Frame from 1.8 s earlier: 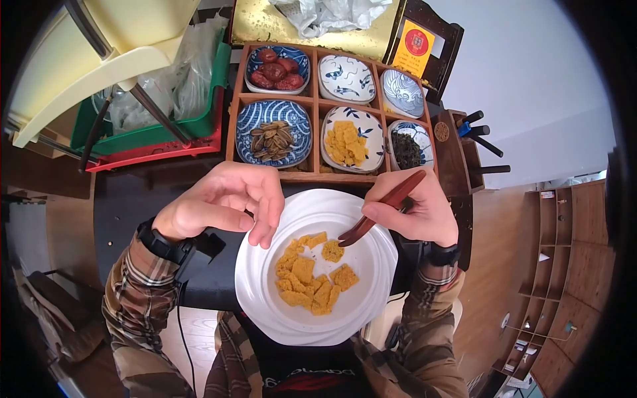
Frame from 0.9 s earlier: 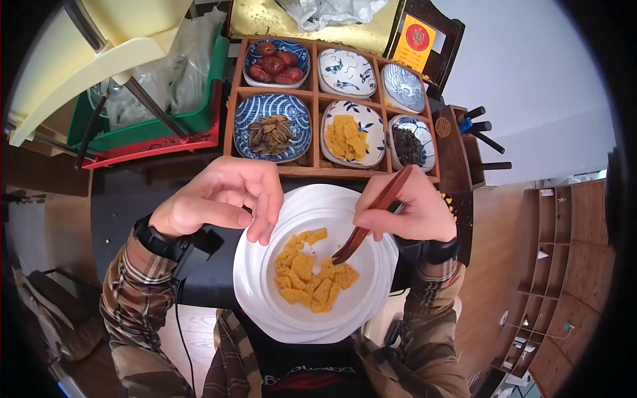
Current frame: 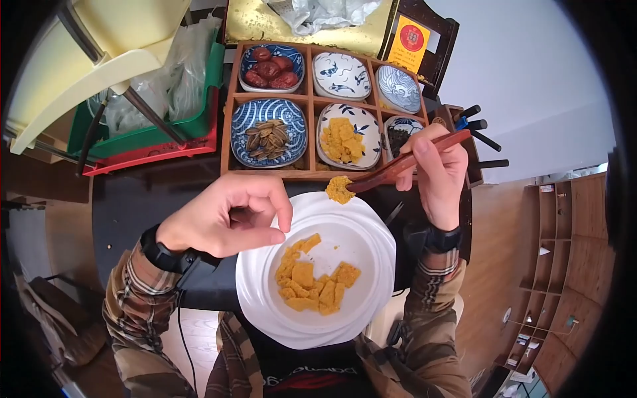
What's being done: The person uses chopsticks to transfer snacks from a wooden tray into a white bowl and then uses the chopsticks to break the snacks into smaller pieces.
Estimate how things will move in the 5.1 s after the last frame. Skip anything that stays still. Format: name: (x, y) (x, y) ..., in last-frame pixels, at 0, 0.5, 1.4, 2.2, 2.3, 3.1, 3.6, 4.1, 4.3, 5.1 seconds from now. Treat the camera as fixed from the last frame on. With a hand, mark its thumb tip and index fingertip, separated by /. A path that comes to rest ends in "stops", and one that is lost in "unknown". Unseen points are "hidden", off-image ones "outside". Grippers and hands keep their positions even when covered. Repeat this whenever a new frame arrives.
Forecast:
reddish-brown wooden tongs: (408, 162) (405, 158) (423, 135) (422, 131) (421, 131) (375, 215) (378, 213) (369, 249) (362, 252) (371, 234)
small roundish yellow cracker piece: (340, 189) (338, 187) (360, 135) (360, 128) (358, 128) hidden hidden hidden hidden hidden
square yellow cracker piece: (346, 274) (346, 274) (346, 274) (346, 274) (346, 274) (346, 274) (346, 274) (346, 274) (346, 274) (339, 257)
left hand: (280, 238)/(278, 228) (287, 224)/(288, 199) (264, 211)/(254, 216) (260, 211)/(253, 217) (261, 210)/(253, 218) (265, 204)/(257, 211) unknown
right hand: (419, 138)/(412, 149) (413, 136)/(404, 146) (443, 117)/(427, 122) (440, 116)/(426, 122) (433, 116)/(423, 121) (359, 222)/(366, 221) (360, 216)/(371, 219) (357, 260)/(359, 257) (354, 265)/(356, 260) (355, 252)/(358, 247)

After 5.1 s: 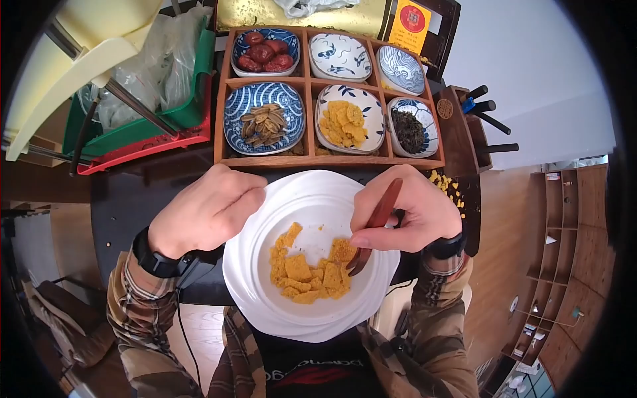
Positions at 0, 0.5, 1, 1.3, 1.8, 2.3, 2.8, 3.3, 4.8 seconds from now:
reddish-brown wooden tongs: (376, 224) (374, 238) (370, 220) (367, 219) (364, 253) (363, 250) (376, 225) (375, 221) (394, 204)
square yellow cracker piece: (342, 250) (341, 249) (337, 246) (334, 244) (332, 239) stops
right hand: (359, 243)/(362, 238) (360, 252)/(363, 249) (357, 236)/(363, 232) (353, 235)/(360, 232) (356, 274)/(352, 263) (354, 274)/(348, 261) (359, 238)/(365, 233) (358, 239)/(364, 233) (368, 208)/(377, 209)

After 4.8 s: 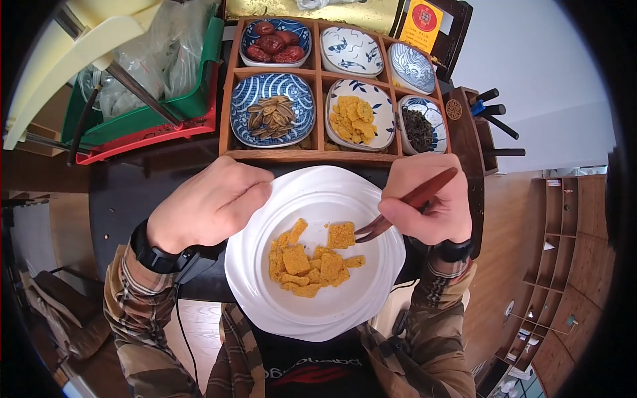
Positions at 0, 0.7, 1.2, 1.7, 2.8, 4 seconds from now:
reddish-brown wooden tongs: (406, 204) (391, 212) (386, 203) (396, 192) (388, 192) (451, 120)
square yellow cracker piece: (341, 235) (340, 238) (336, 237) (336, 239) (339, 246) (384, 115)
right hand: (380, 207)/(388, 209) (367, 219)/(378, 218) (362, 210)/(372, 209) (375, 193)/(379, 193) (370, 193)/(372, 194) (477, 104)/(462, 112)

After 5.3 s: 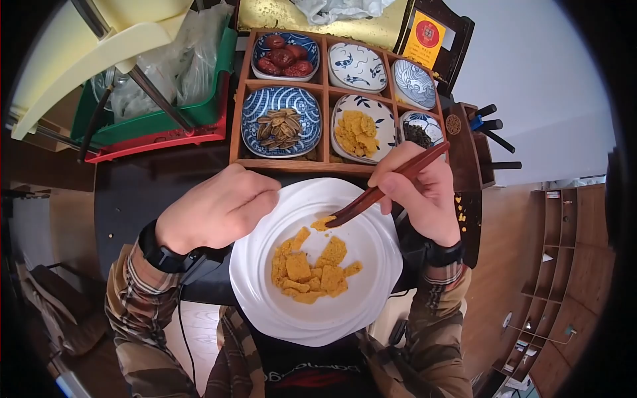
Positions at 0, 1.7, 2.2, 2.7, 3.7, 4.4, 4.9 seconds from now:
reddish-brown wooden tongs: (386, 186) (345, 216) (343, 216) (344, 216) (350, 224) (418, 164) (440, 161)
right hand: (382, 181)/(378, 181) (330, 214)/(335, 222) (328, 214)/(334, 222) (330, 212)/(336, 220) (334, 223)/(342, 230) (424, 128)/(413, 152) (454, 124)/(440, 143)

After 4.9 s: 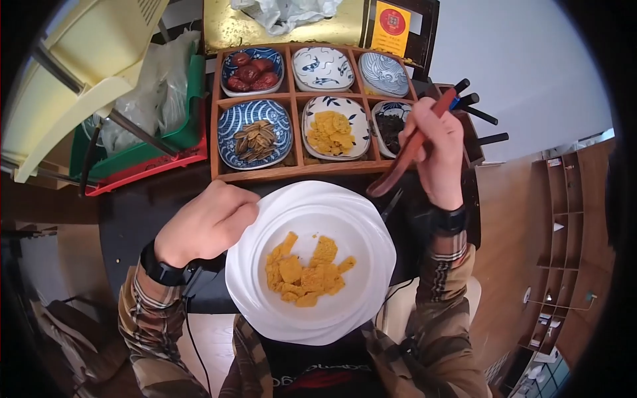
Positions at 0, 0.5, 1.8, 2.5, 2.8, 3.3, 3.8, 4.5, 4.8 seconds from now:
reddish-brown wooden tongs: (412, 145) (363, 227) (364, 231) (369, 274) (365, 260) (376, 241) (388, 257) (370, 270) (367, 271)
right hand: (419, 105)/(409, 128) (351, 243)/(355, 237) (349, 249)/(351, 242) (346, 278)/(347, 270) (345, 268)/(345, 262) (367, 257)/(357, 248) (371, 274)/(359, 265) (357, 284)/(351, 278) (356, 284)/(351, 277)

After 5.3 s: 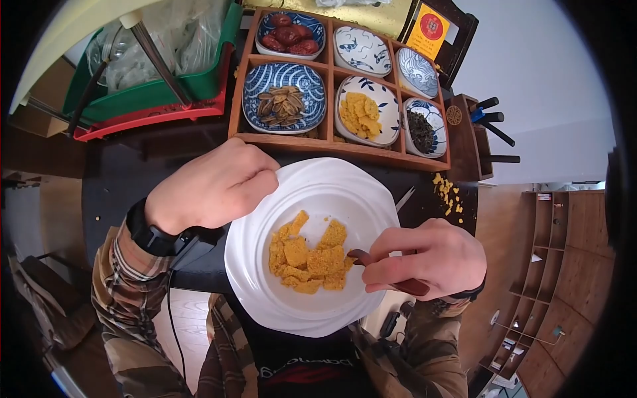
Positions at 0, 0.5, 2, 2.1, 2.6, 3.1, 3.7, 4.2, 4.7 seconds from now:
reddish-brown wooden tongs: (388, 274) (387, 281) (391, 270) (396, 266) (390, 273) (382, 280) (395, 262) (389, 266) (390, 272)

